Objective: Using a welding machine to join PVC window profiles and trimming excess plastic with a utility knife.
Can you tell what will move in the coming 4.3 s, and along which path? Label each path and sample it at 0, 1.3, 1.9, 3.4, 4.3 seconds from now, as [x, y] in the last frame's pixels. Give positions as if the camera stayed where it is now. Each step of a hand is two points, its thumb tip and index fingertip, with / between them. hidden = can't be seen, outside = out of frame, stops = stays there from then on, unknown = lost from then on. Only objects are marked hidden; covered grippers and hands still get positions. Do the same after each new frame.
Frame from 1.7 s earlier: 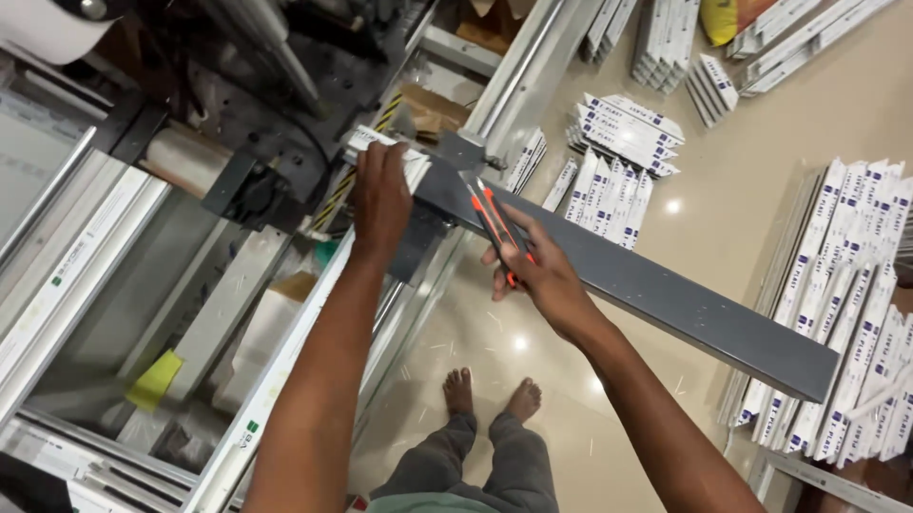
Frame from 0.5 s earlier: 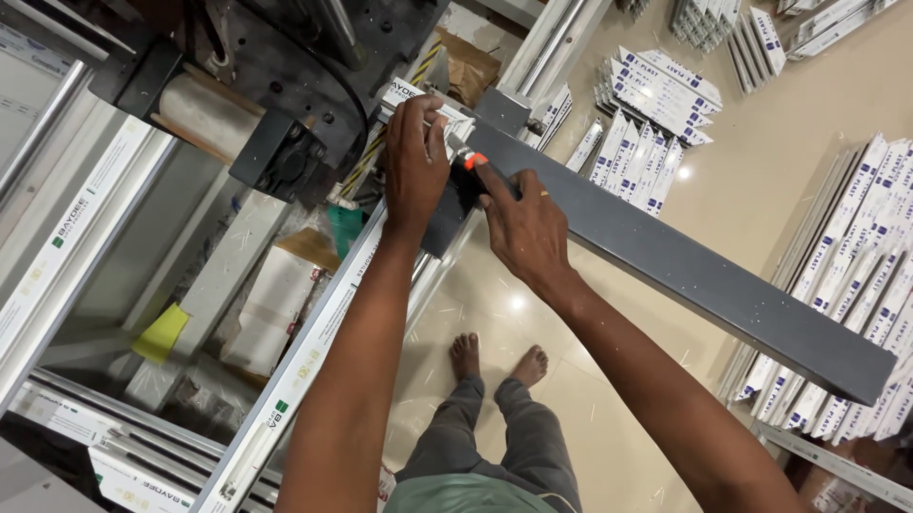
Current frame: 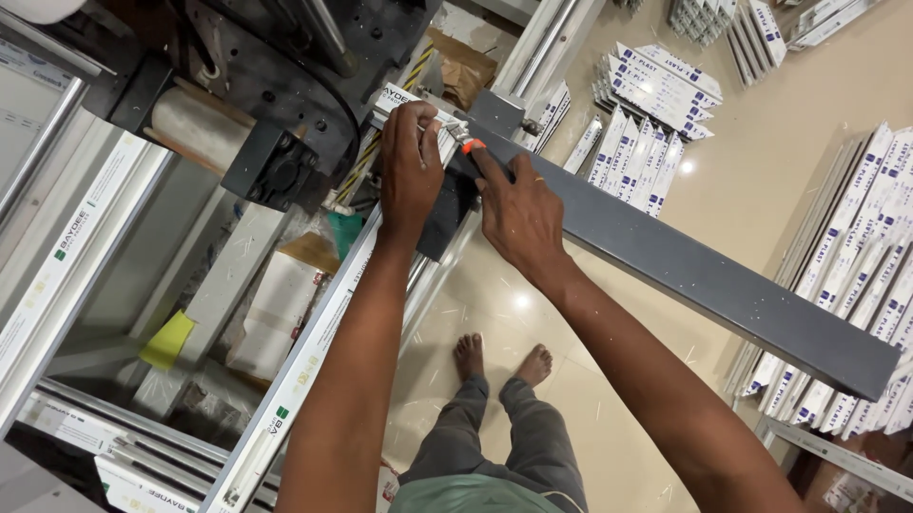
orange and black utility knife: [479, 157] [485, 161] [528, 162] [473, 154] [479, 156]
left hand: [434, 123]/[430, 112] [436, 125]/[431, 119] [428, 119]/[427, 115] [432, 142]/[435, 127] [431, 151]/[435, 128]
right hand: [481, 185]/[477, 147] [489, 188]/[483, 147] [528, 178]/[526, 147] [477, 176]/[474, 143] [485, 178]/[479, 145]

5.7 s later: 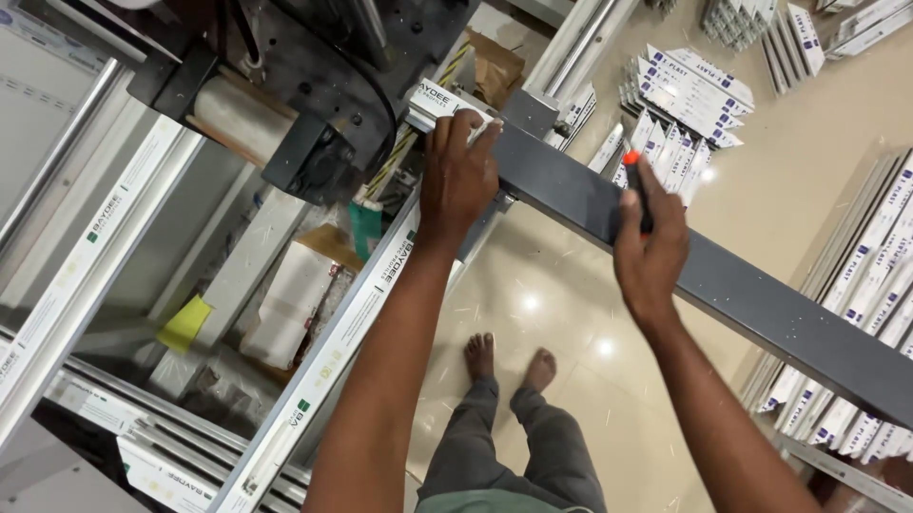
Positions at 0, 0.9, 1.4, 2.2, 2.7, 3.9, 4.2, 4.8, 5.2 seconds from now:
orange and black utility knife: [636, 182] [330, 449] outside outside outside outside outside outside outside
left hand: [485, 152]/[497, 121] outside outside outside outside outside outside outside outside
right hand: [630, 193]/[645, 158] [335, 472]/[323, 417] outside outside outside outside outside outside outside

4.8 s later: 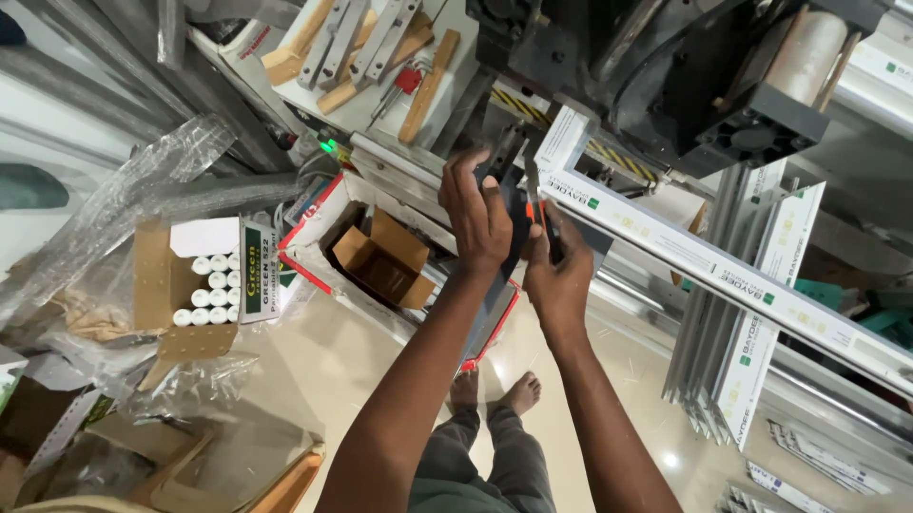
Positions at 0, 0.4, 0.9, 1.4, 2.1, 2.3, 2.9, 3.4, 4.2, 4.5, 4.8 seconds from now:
orange and black utility knife: [539, 221] [537, 220] [570, 214] [553, 216] [550, 213] [545, 212] [549, 212] [547, 214] [541, 206] [539, 207] [555, 221]
left hand: [493, 176]/[485, 150] [485, 173]/[472, 149] [510, 179]/[507, 153] [511, 196]/[517, 172] [509, 194]/[513, 166] [507, 192]/[508, 161] [505, 191]/[499, 152] [506, 189]/[497, 152] [498, 181]/[496, 153] [498, 169]/[491, 149] [498, 167]/[486, 147]
right hand: [537, 229]/[545, 202] [533, 225]/[541, 200] [566, 226]/[582, 198] [549, 225]/[567, 192] [548, 220]/[559, 191] [542, 217]/[549, 189] [548, 223]/[557, 191] [544, 218]/[551, 192] [536, 214]/[540, 188] [538, 215]/[543, 187] [552, 228]/[562, 200]

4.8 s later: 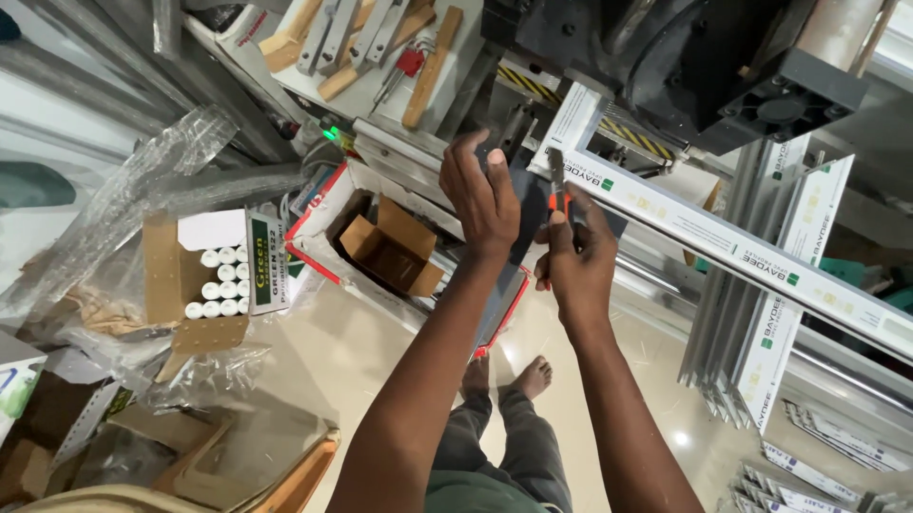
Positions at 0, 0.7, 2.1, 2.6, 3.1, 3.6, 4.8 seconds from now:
orange and black utility knife: [558, 207] [543, 199] [532, 191] [535, 172] [538, 162] [532, 157] [543, 196]
left hand: [498, 152]/[485, 132] [499, 150]/[486, 131] [489, 152]/[480, 132] [475, 147]/[468, 131] [467, 149]/[462, 135] [464, 146]/[456, 132] [493, 147]/[481, 122]
right hand: [555, 214]/[564, 185] [540, 204]/[542, 177] [531, 200]/[540, 171] [531, 178]/[545, 151] [530, 169]/[546, 146] [525, 155]/[540, 139] [539, 202]/[551, 176]

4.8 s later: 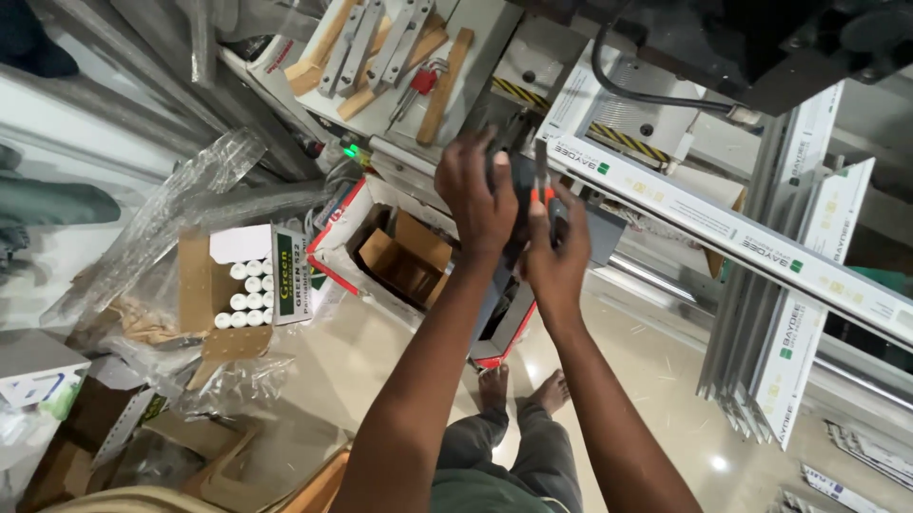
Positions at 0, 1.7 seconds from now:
orange and black utility knife: [542, 200] outside
left hand: [490, 154]/[478, 131] outside
right hand: [537, 205]/[550, 179] outside

